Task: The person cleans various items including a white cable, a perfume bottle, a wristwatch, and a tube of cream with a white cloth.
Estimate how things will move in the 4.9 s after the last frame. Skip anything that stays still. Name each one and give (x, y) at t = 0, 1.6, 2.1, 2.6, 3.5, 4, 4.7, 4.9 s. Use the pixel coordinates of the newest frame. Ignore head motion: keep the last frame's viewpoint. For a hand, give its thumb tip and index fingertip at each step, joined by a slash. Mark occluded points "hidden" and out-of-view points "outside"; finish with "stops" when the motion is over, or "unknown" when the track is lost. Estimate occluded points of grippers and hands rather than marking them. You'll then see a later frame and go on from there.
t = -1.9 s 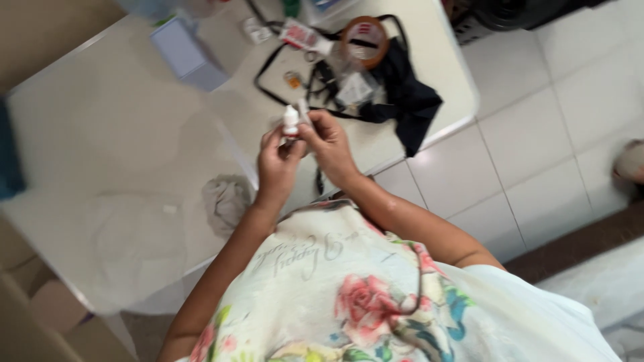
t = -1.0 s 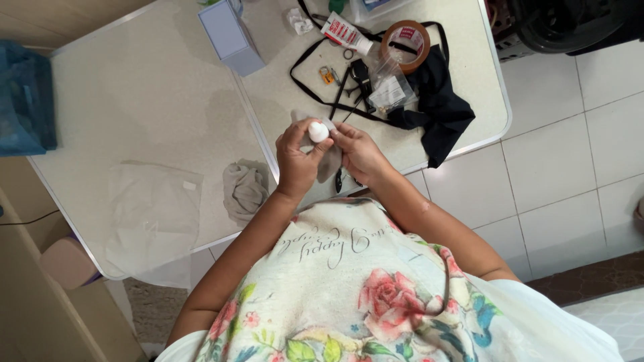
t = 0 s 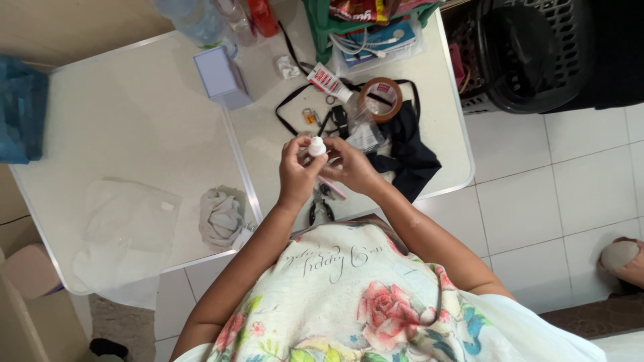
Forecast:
off-white wiping cloth: (328, 173) (310, 155) (310, 155) (310, 155) (310, 155) (310, 155) (332, 145) (339, 146)
red and white cream tube: (329, 82) (329, 82) (329, 82) (329, 82) (329, 82) (295, 70) (265, 104) (265, 109)
green plastic tiered rack: (367, 20) (367, 20) (367, 16) (362, 34) (372, 30) stops
left hand: (324, 155)/(311, 141) (330, 176)/(325, 169) (329, 75)/(300, 52) (297, 34)/(295, 43) (291, 153)/(285, 145) (290, 174)/(286, 165) (309, 150)/(308, 142) (307, 152)/(305, 142)
right hand: (319, 173)/(319, 143) outside (430, 8)/outside (420, 13)/(421, 14) (334, 106)/(328, 88) (349, 99)/(348, 86) (340, 153)/(345, 145) (350, 162)/(353, 154)

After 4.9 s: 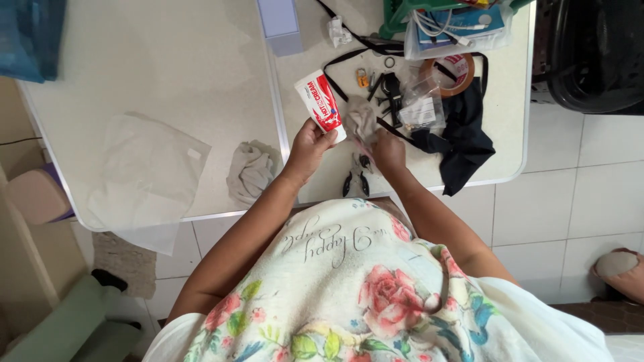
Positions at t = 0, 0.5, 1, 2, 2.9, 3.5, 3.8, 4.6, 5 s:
off-white wiping cloth: (362, 121) (342, 136) (365, 124) (393, 118) (393, 134) (400, 119) (396, 135) (361, 159) (361, 159)
red and white cream tube: (321, 105) (347, 106) (359, 138) (373, 119) (369, 124) (367, 110) (372, 104) (384, 110) (441, 104)
left hand: (334, 130)/(332, 117) (351, 150)/(337, 108) (368, 169)/(359, 123) (368, 146)/(368, 115) (355, 132)/(381, 138) (358, 119)/(377, 108) (356, 111)/(375, 101) (380, 111)/(379, 106) (417, 122)/(410, 91)
right hand: (372, 140)/(376, 132) (348, 145)/(344, 129) (365, 139)/(364, 116) (399, 121)/(395, 101) (393, 148)/(390, 137) (394, 134)/(396, 115) (398, 131)/(386, 118) (394, 149)/(396, 116) (442, 112)/(443, 99)

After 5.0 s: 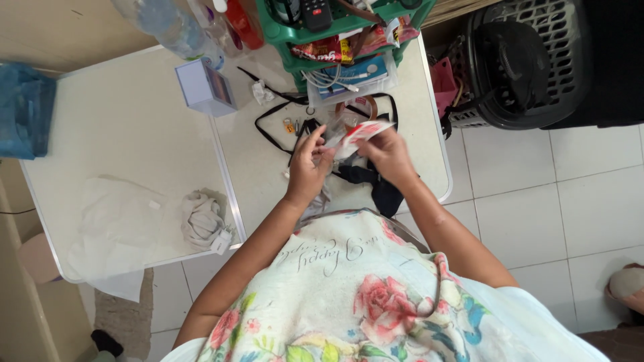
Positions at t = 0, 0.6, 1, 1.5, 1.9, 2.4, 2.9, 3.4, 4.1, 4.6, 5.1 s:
off-white wiping cloth: (317, 201) (317, 201) (317, 201) (317, 201) (317, 201) (317, 201) (317, 201) (328, 180) (287, 152) (307, 183) (304, 182)
red and white cream tube: (359, 137) (373, 115) outside hidden hidden hidden hidden hidden hidden hidden hidden
black wristwatch: (293, 136) (293, 136) (293, 136) (293, 136) (293, 136) (317, 115) (299, 121) (254, 153) (275, 175) (279, 155) (274, 143)
left hand: (334, 152)/(325, 129) (361, 129)/(354, 102) (332, 144)/(326, 125) (282, 188)/(282, 178) (271, 196)/(269, 187) (253, 190)/(251, 182) (286, 172)/(281, 155) (272, 164)/(274, 153) (276, 155)/(293, 164) (282, 150)/(293, 147) (278, 144)/(285, 137)
right hand: (359, 143)/(358, 132) (386, 118)/(387, 109) (393, 17)/outside (346, 42)/(342, 39) (326, 121)/(325, 109) (338, 128)/(336, 111) (326, 141)/(322, 125) (327, 186)/(334, 165) (288, 159)/(288, 154) (307, 163)/(301, 153) (299, 173)/(294, 173)

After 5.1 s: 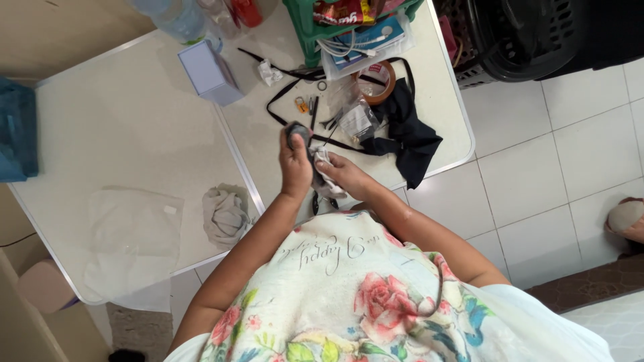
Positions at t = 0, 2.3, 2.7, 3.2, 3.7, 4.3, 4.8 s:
off-white wiping cloth: (325, 171) (342, 146) stops
brown packing tape roll: (373, 81) (373, 81) (373, 81) (373, 81) (392, 59) (411, 74) (351, 125)
left hand: (295, 135)/(300, 126) (317, 145)/(317, 139) (319, 146)/(319, 139) (310, 156)/(309, 149) (301, 160)/(300, 154) (309, 157)/(308, 150) (357, 137)/(330, 109)
right hand: (318, 162)/(312, 163) outside (374, 94)/(375, 73) (393, 128)/(389, 120) (398, 90)/(390, 74) (427, 93)/(422, 82) (378, 141)/(366, 135)

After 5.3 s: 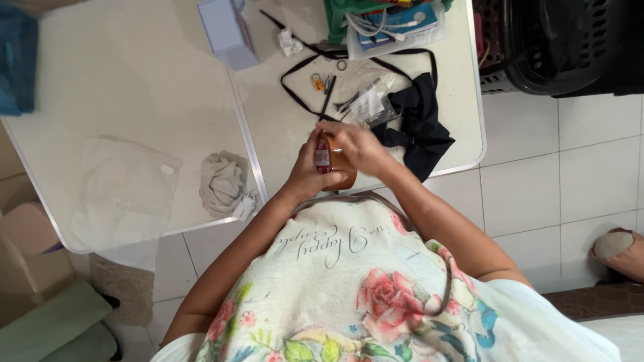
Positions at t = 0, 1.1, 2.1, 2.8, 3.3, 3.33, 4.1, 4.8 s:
off-white wiping cloth: (339, 148) (339, 148) (343, 151) (325, 94) outside outside outside (270, 20)
brown packing tape roll: (335, 161) (224, 165) (250, 175) (236, 173) (230, 174) (230, 173) (240, 104) (272, 15)
small crumpled white paper: (290, 41) (300, 37) (353, 155) hidden hidden hidden hidden hidden
left hand: (345, 174)/(328, 130) (231, 176)/(217, 163) (253, 182)/(236, 164) (242, 180)/(224, 166) (243, 185)/(218, 170) (243, 185)/(217, 170) (270, 137)/(223, 99) (297, 50)/outside
right hand: (338, 136)/(321, 126) (314, 59)/(314, 37) (355, 167)/(360, 153) (355, 93)/(358, 92) (299, 10)/outside (299, 11)/outside (300, 18)/(292, 9) (310, 99)/(297, 88)

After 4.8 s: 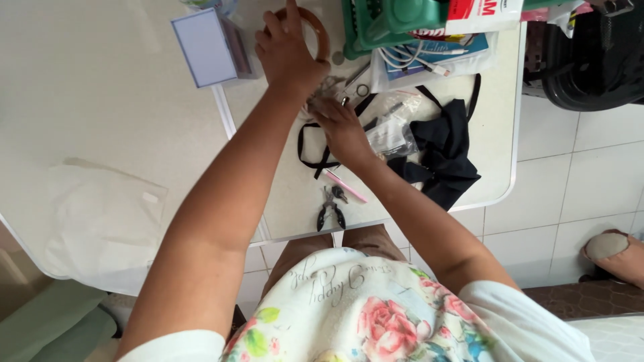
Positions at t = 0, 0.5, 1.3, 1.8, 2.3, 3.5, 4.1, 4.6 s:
off-white wiping cloth: (322, 98) (295, 104) stops
brown packing tape roll: (302, 38) (277, 41) (273, 51) (273, 51) (273, 51) (273, 51) hidden hidden
thin pink stick: (345, 186) (345, 186) (345, 186) (345, 186) (345, 186) (345, 186) (324, 195) hidden
left hand: (322, 67)/outside (311, 61)/(284, 9) (324, 66)/(324, 57) (327, 75)/(324, 63) (323, 71)/(319, 62) (311, 168)/(303, 156) (331, 187)/(327, 179) unknown
right hand: (333, 124)/(320, 112) (356, 91)/(352, 75) (346, 92)/(350, 85) (353, 120)/(355, 117) (354, 122)/(353, 116) unknown

